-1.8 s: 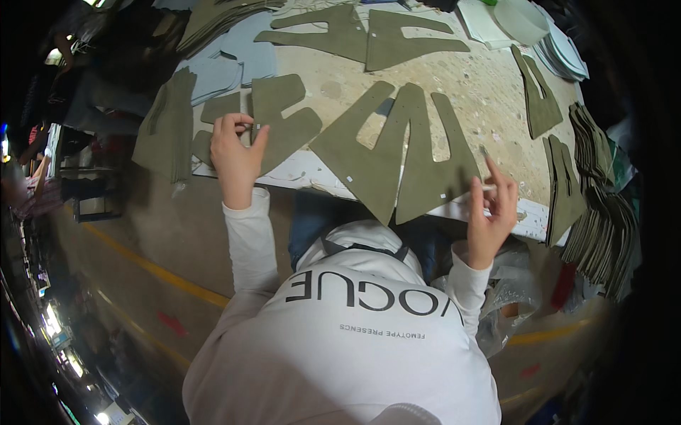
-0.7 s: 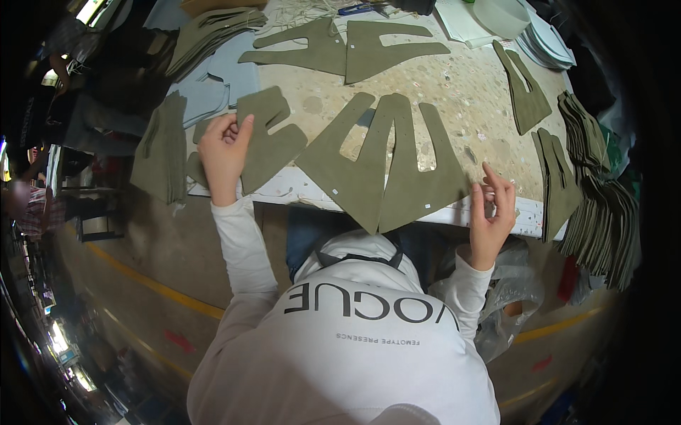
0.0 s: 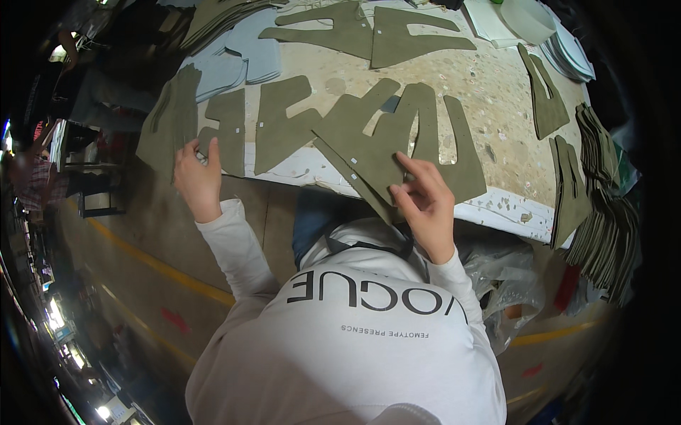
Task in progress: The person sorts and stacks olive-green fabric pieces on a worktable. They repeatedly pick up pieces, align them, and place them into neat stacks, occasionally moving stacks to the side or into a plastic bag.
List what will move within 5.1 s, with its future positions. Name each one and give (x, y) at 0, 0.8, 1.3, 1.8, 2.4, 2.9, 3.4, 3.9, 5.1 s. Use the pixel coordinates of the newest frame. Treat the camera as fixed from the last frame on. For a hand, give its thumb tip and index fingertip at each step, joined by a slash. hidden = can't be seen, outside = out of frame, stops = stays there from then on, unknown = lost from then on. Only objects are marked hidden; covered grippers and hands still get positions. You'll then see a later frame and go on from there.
large olive slotted fabric piece: (375, 98) (375, 98) (375, 98) (375, 98) (375, 98) (375, 98) (375, 98) (369, 97) (369, 114)
large olive slotted fabric piece: (460, 170) (460, 170) (460, 170) (460, 170) (460, 170) (460, 170) (460, 170) (460, 122) (375, 166)
small olive notched fabric piece: (362, 147) (366, 167) (366, 167) (355, 155) (366, 162) (366, 166) (366, 167) (363, 166) (331, 158)
small olive notched fabric piece: (221, 122) (173, 132) (420, 172) (415, 175) (431, 179) (433, 178) (431, 182) (440, 181) (438, 142)
left hand: (219, 139)/(195, 139) (211, 133)/(193, 124) (391, 146)/(397, 118) (328, 150)/(318, 123) (324, 142)/(317, 127) (333, 143)/(329, 120) (339, 149)/(325, 119) (338, 168)/(308, 117) (308, 168)/(304, 145)
right hand: (394, 191)/(400, 157) (432, 183)/(439, 155) (495, 179)/(496, 156) (446, 180)/(468, 141) (475, 189)/(478, 169) (473, 196)/(480, 172) (476, 194)/(492, 178) (457, 203)/(497, 170) (467, 159)/(464, 119)

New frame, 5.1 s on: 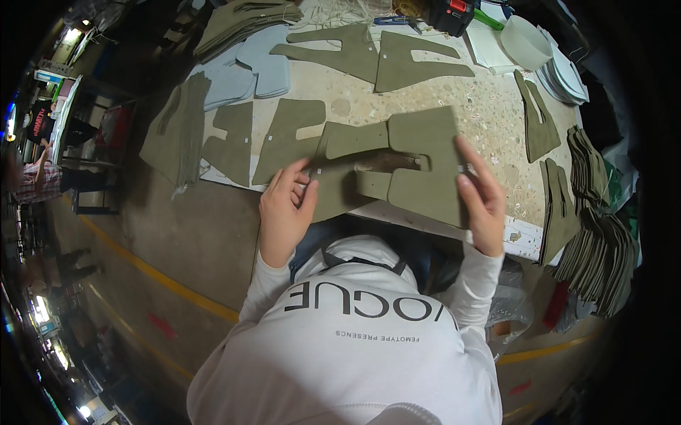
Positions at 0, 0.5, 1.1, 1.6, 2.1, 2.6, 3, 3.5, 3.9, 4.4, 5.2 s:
large olive slotted fabric piece: (370, 135) (392, 154) (417, 179) (427, 173) (422, 170) hidden hidden hidden hidden hidden hidden
large olive slotted fabric piece: (375, 185) (404, 178) (427, 150) (507, 193) (500, 117) (389, 146) (378, 147) (289, 98) (174, 122) hidden hidden
small olive notched fabric piece: (332, 175) (301, 150) (378, 168) (368, 169) (359, 172) (345, 159) hidden hidden hidden hidden hidden
small olive notched fabric piece: (434, 165) (461, 186) (456, 184) (546, 194) (546, 161) hidden hidden hidden hidden hidden hidden
large olive slotted fabric piece: (354, 51) (354, 51) (354, 51) (354, 51) (354, 51) (354, 51) (354, 51) (354, 51) (354, 51) (354, 51) (328, 9)
large olive slotted fabric piece: (398, 61) (398, 61) (398, 61) (398, 61) (398, 61) (398, 61) (398, 61) (398, 61) (398, 61) (398, 61) (427, 46)
left hand: (309, 184)/(307, 162) (270, 152)/(278, 108) (359, 172)/(376, 137) (346, 173)/(356, 140) (341, 179)/(347, 143) (335, 178)/(329, 129) (333, 176)/(320, 126) (255, 140)/(252, 92) (163, 155)/(147, 145) (181, 134)/(155, 121) outside
right hand: (460, 181)/(460, 144) (478, 192)/(483, 167) (473, 199)/(480, 174) (560, 212)/(569, 177) (564, 182)/(570, 132) (366, 191)/(364, 153) (348, 187)/(339, 153) (439, 145)/(432, 130) (438, 150)/(430, 137) (413, 90)/(409, 70) (434, 50)/(433, 43)

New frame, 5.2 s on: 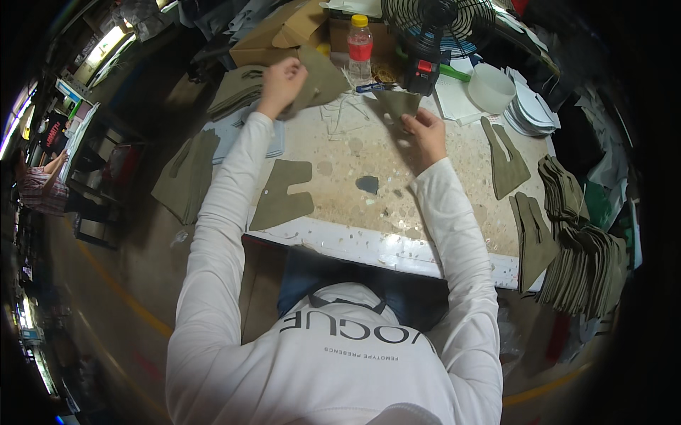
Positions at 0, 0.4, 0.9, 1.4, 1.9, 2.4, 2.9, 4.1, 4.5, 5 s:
small olive notched fabric piece: (279, 193) (279, 193) (279, 193) (279, 193) (279, 193) (255, 174) (363, 231) (434, 217) (484, 228) (490, 228)
small olive notched fabric piece: (236, 192) (236, 192) (236, 192) (236, 192) (236, 192) (236, 192) (239, 179) (286, 147) (343, 175) (296, 165)
large olive slotted fabric piece: (317, 81) (341, 131) (383, 217) (377, 212) stops
large olive slotted fabric piece: (399, 108) (493, 117) (432, 213) (418, 219) (417, 205) (411, 206) (411, 206) (411, 206) (411, 206) (424, 222)
left hand: (306, 69)/(302, 66) (343, 163)/(352, 150) (359, 244)/(373, 223) (362, 213)/(372, 191) (370, 256)/(383, 232) (257, 181)/(247, 173) (240, 193)/(223, 189) (276, 166)/(259, 134) (316, 194)/(312, 174) (402, 214)/(398, 193)
right hand: (406, 111)/(406, 105) (509, 118)/(512, 113) (431, 263)/(426, 239) (410, 274)/(405, 252) (389, 251)/(396, 215) (404, 243)/(404, 219) (406, 228)/(409, 203) (444, 243)/(455, 222) (492, 249)/(504, 229) (417, 266)/(416, 249)

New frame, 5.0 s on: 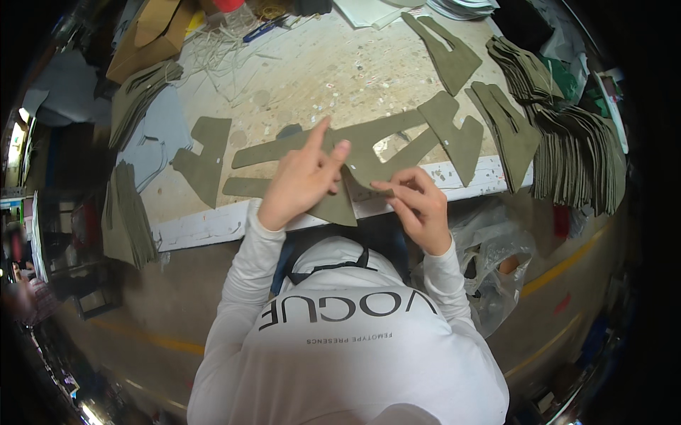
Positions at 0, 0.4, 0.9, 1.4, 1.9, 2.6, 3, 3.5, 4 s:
small olive notched fabric piece: (454, 133) (454, 133) (454, 133) (454, 133) (454, 133) (454, 133) (453, 127) (300, 181) (276, 206)
small olive notched fabric piece: (206, 157) (206, 157) (206, 157) (206, 157) (213, 155) (189, 177) (356, 185) (320, 127) (320, 127)
large olive slotted fabric piece: (330, 200) (330, 200) (382, 152) (419, 166) (352, 148) (349, 126) stops
large olive slotted fabric piece: (367, 157) (269, 143) (274, 168) (272, 132) stops
left hand: (343, 152)/(332, 130) (249, 139)/(238, 108) (255, 180)/(235, 152) (204, 196)/(183, 185) (204, 162)/(182, 149) (186, 174)/(168, 145) (335, 195)/(336, 159) (266, 232)/(281, 236) (288, 234)/(300, 234)
right hand: (383, 205)/(374, 187) (362, 188)/(369, 140) (401, 160)/(391, 129) (443, 164)/(445, 122) (369, 163)/(379, 121) (428, 170)/(436, 150) (463, 145)/(479, 140) (339, 185)/(329, 132) (331, 220)/(310, 196)

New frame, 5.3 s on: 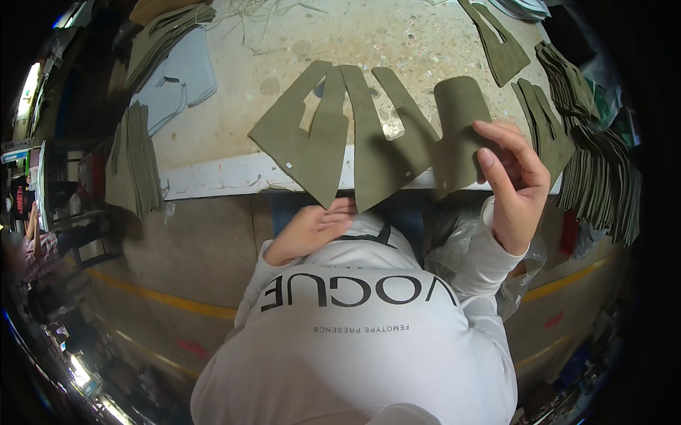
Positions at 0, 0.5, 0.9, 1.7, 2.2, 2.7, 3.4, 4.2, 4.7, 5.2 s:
small olive notched fabric piece: (303, 147) (303, 147) (303, 147) (240, 146) (286, 154) (265, 159) (319, 111) (286, 150) hidden hidden
small olive notched fabric piece: (463, 133) (385, 158) (389, 158) (488, 137) (420, 132) (386, 139) (409, 147) (456, 71) hidden hidden
large olive slotted fabric piece: (388, 159) (388, 159) (388, 159) (425, 136) (301, 115) (316, 155) (376, 121) (453, 83) (309, 123) (251, 118)
large olive slotted fabric piece: (309, 83) (309, 83) (309, 83) (302, 147) (343, 163) (335, 161) (321, 158) (356, 138) hidden hidden
left hand: (347, 220)/(356, 205) (356, 207)/(371, 207) (335, 208)/(346, 204) (220, 158)/(216, 139) (251, 153)/(248, 131) (249, 155)/(249, 125) (291, 133)/(294, 84) (261, 154)/(257, 128) (264, 152)/(255, 126) (224, 143)/(224, 90)
right hand: (480, 155)/(476, 128) (422, 155)/(423, 125) (432, 158)/(449, 135) (512, 136)/(511, 109) (470, 153)/(459, 93) (415, 142)/(407, 113) (432, 146)/(429, 123) (451, 103)/(436, 58) (270, 158)/(259, 129) (388, 91)/(376, 75)

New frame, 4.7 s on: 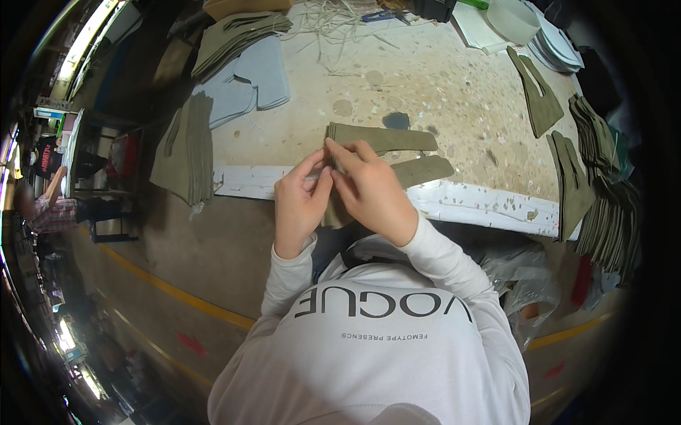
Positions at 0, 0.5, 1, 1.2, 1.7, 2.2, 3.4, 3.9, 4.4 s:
large olive slotted fabric piece: (372, 149) (326, 133) (185, 153) (186, 148) hidden hidden hidden hidden hidden
stack of olive fabric pieces: (184, 151) (184, 151) (184, 151) (184, 151) (185, 155) (185, 151) (450, 157) (429, 163) (433, 162)
left hand: (328, 168)/(323, 142) (303, 150)/(315, 102) (169, 178)/(154, 171) (169, 183)/(155, 184) (164, 173)/(170, 170) (166, 173)/(170, 165) (428, 133)/(430, 140) (389, 154)/(362, 132) (374, 18)/(366, 19)
right hand: (337, 174)/(331, 145) (444, 131)/(436, 115) (443, 135)/(434, 120) (442, 136)/(433, 121) (441, 139)/(430, 125) (437, 143)/(428, 126) (554, 198)/(556, 185) (481, 148)/(476, 122) (416, 177)/(408, 136)

